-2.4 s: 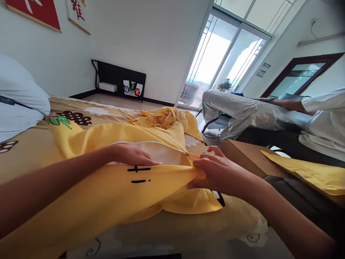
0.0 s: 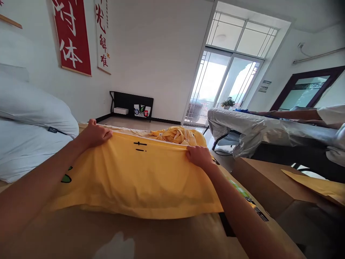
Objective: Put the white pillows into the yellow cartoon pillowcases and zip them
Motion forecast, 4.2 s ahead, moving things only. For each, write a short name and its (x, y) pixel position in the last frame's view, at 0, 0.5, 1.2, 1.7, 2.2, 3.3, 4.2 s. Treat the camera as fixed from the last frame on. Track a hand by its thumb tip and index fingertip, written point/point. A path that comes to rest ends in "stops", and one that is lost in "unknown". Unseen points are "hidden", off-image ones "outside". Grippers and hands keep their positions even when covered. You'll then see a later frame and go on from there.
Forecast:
white pillow in yellow cartoon pillowcase: (140, 174) (141, 191) (138, 192) (142, 193) (148, 189) (154, 190) (152, 188)
right hand: (188, 152)/(188, 154) (169, 176)/(171, 176) (184, 161)/(182, 163) (190, 174)/(187, 168) (190, 160)/(186, 159) (189, 166)/(185, 169) (187, 169)/(184, 164)

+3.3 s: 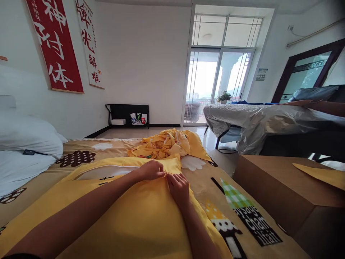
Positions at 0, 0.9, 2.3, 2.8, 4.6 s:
left hand: (164, 173)/(161, 175) (163, 178)/(163, 181) (159, 179)/(159, 184) (167, 175)/(164, 178) (165, 174)/(167, 175)

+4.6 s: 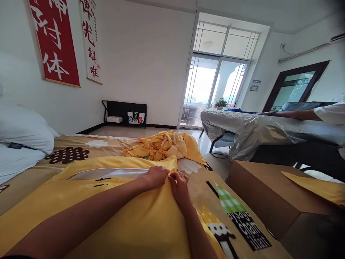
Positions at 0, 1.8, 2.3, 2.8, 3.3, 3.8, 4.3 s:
white pillow in yellow cartoon pillowcase: (121, 209) (103, 208) (95, 199) (100, 198) (78, 200) (100, 205) (105, 215)
left hand: (163, 176)/(165, 178) (87, 167)/(79, 168) (62, 167)/(61, 171) (55, 172)/(59, 176) (79, 123)/(84, 108) (101, 179)/(104, 170) (79, 178)/(79, 171)
right hand: (170, 176)/(169, 179) (170, 178)/(169, 181) (168, 179)/(168, 182) (169, 179)/(169, 182) (134, 136)/(132, 128) (125, 175)/(129, 169) (171, 178)/(173, 177)

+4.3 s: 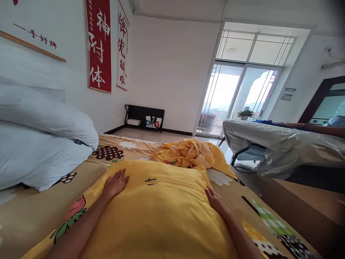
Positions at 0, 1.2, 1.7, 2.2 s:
white pillow in yellow cartoon pillowcase: (154, 212) hidden (181, 150) (164, 215)

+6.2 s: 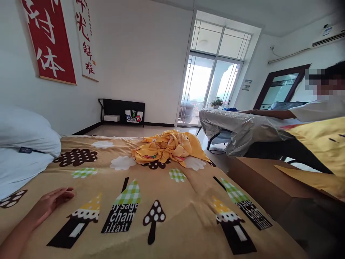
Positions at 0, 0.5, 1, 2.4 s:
crumpled yellow cartoon pillowcase: hidden hidden (162, 146) (145, 183)
left hand: (69, 183)/(73, 189) (77, 184)/(76, 191) (114, 192)/(116, 186) (128, 217)/(136, 194)

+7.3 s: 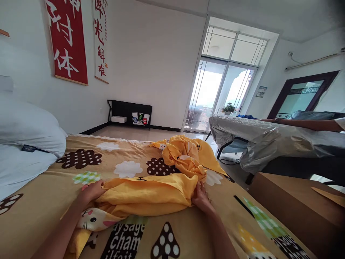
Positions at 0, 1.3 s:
left hand: (106, 191)/(104, 189) (111, 186)/(110, 182)
right hand: (191, 199)/(193, 181) (189, 174)/(187, 174)

